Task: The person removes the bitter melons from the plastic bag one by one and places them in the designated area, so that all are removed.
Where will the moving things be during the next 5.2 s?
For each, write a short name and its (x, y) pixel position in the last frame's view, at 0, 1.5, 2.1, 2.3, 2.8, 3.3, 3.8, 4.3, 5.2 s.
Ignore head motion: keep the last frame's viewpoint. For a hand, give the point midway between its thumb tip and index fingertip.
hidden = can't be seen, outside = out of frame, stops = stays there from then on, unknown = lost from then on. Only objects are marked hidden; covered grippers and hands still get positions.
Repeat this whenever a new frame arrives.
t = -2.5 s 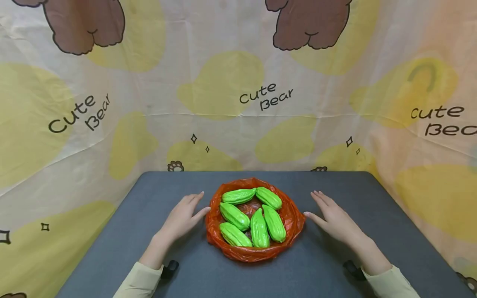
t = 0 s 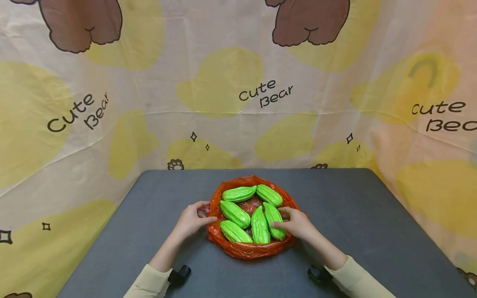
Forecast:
green bitter melon: (274, 221) (285, 209) (297, 201) (301, 200) (310, 197) (315, 197) stops
right hand: (272, 217) (284, 206) (295, 198) (299, 197) (308, 194) (313, 194) (316, 195) stops

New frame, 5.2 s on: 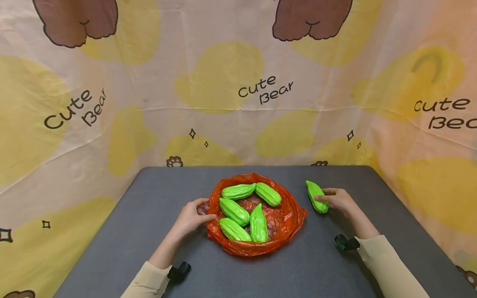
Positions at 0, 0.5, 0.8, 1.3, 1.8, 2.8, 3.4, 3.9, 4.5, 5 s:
right hand: (316, 195) (316, 193) (317, 193) (320, 194) (321, 195) (324, 192) (324, 187) (310, 185) (292, 189) (280, 197)

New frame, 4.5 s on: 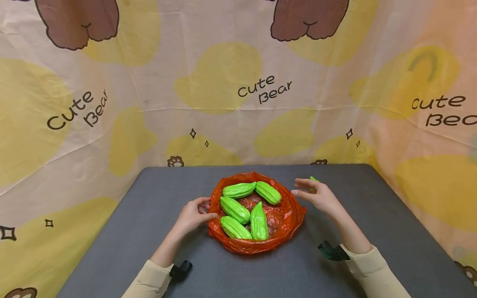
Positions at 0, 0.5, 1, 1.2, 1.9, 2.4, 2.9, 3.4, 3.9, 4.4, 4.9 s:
green bitter melon: (259, 223) (259, 223) (259, 223) (259, 223) (259, 223) (259, 222) (258, 222) (257, 222) (259, 218) (266, 212) (274, 206)
right hand: (292, 186) (280, 195) (270, 202) (266, 206) (259, 216) (258, 217) (258, 218) (256, 219) (257, 213) (264, 205) (273, 199)

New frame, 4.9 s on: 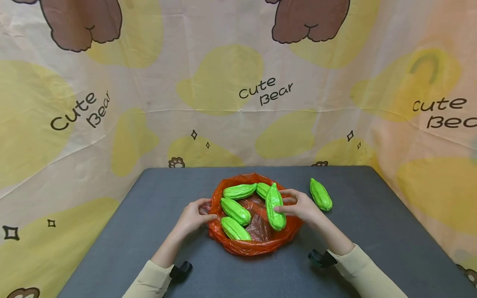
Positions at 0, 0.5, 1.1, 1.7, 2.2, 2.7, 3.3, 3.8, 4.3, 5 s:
green bitter melon: (275, 207) (285, 202) (296, 197) (310, 193) (323, 188) (333, 187) (343, 191) (345, 194) (344, 195) (340, 196)
right hand: (274, 200) (284, 195) (295, 190) (310, 186) (323, 181) (333, 181) (343, 185) (346, 189) (344, 191) (339, 191)

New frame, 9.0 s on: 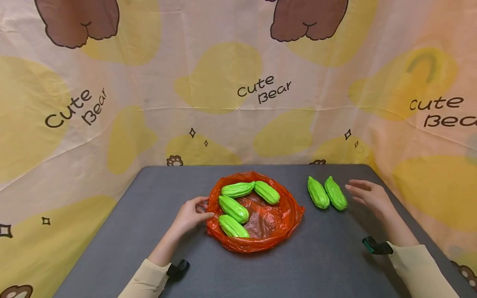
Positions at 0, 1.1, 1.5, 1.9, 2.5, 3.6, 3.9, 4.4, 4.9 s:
right hand: (346, 184) (319, 173) (305, 173) (295, 172) (281, 172) (268, 178) (266, 181) (264, 188) (263, 190)

